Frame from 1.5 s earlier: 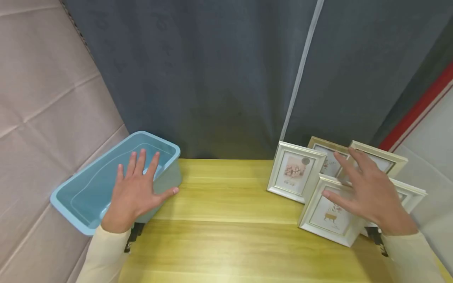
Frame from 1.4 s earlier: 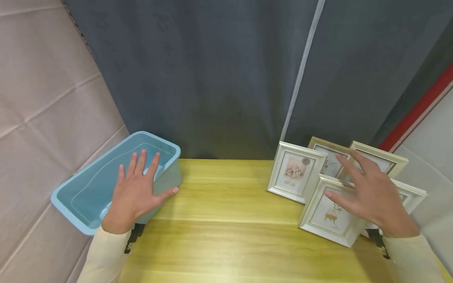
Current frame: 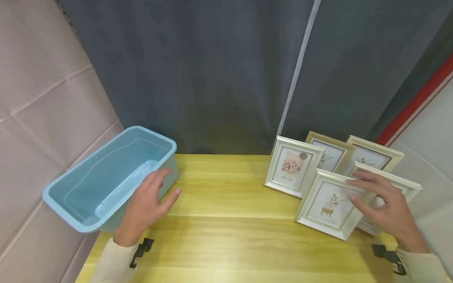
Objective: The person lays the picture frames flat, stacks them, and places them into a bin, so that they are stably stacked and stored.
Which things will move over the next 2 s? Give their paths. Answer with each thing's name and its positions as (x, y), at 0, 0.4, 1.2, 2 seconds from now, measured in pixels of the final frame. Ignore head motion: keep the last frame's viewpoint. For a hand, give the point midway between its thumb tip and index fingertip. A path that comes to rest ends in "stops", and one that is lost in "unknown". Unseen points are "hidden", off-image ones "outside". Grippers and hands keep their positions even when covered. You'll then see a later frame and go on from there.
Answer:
white picture frame with deer print: (331, 205) (329, 206) (321, 206) (299, 202)
left hand: (173, 182) (179, 187) (183, 193) (208, 193)
right hand: (352, 192) (349, 196) (341, 192) (326, 186)

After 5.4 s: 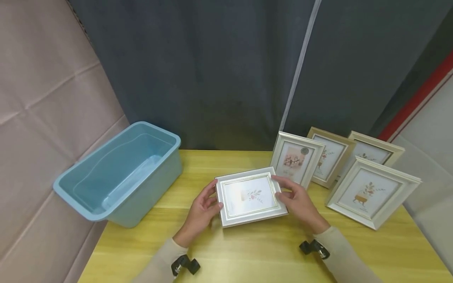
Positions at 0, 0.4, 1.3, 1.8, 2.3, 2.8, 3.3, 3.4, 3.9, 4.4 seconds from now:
white picture frame with deer print: (250, 197) (245, 199) (246, 204) (248, 206) stops
left hand: (219, 193) (216, 192) (222, 200) (225, 202) stops
right hand: (275, 186) (269, 191) (268, 201) (272, 202) (275, 200) (286, 185) (301, 167) (304, 163) (317, 151) (309, 152)

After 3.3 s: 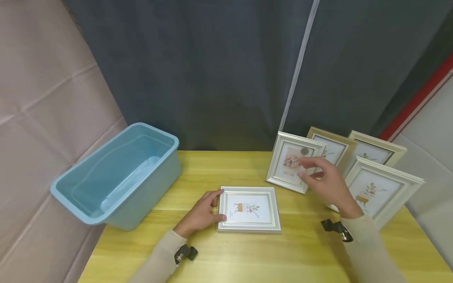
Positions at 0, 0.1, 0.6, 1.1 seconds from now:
right hand: (301, 167) (304, 164) (317, 151) (309, 152)

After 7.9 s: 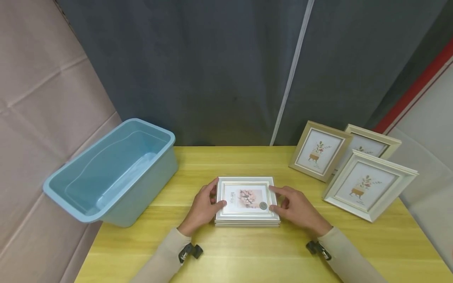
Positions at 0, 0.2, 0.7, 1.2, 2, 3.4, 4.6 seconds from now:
white picture frame with deer print: (366, 186) (366, 186) (366, 186) (366, 186) (366, 186) (365, 186) (358, 190)
right hand: (270, 199) (270, 200) (275, 197) (281, 191) (309, 179) (388, 163) (376, 175)

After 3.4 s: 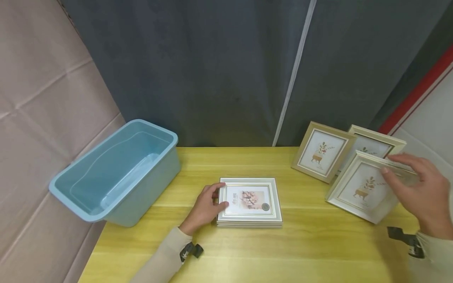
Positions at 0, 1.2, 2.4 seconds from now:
white picture frame with deer print: (369, 187) (362, 191) (342, 189)
right hand: (392, 164) (380, 176) (366, 175)

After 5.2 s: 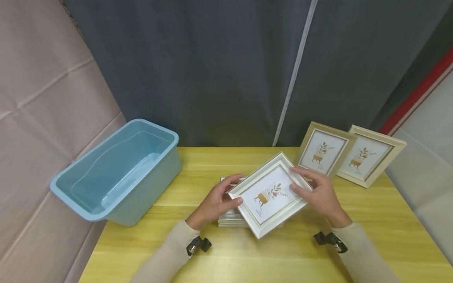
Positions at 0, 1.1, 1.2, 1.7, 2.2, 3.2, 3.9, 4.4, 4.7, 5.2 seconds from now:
white picture frame with deer print: (270, 195) (255, 192) (253, 192) (251, 195) stops
left hand: (244, 189) (226, 189) (224, 187) (222, 184) (222, 184) (222, 186) (226, 188) stops
right hand: (293, 179) (280, 185) (279, 187) (277, 194) (275, 197) (276, 194) (289, 181) (308, 166) (317, 157) (334, 140)

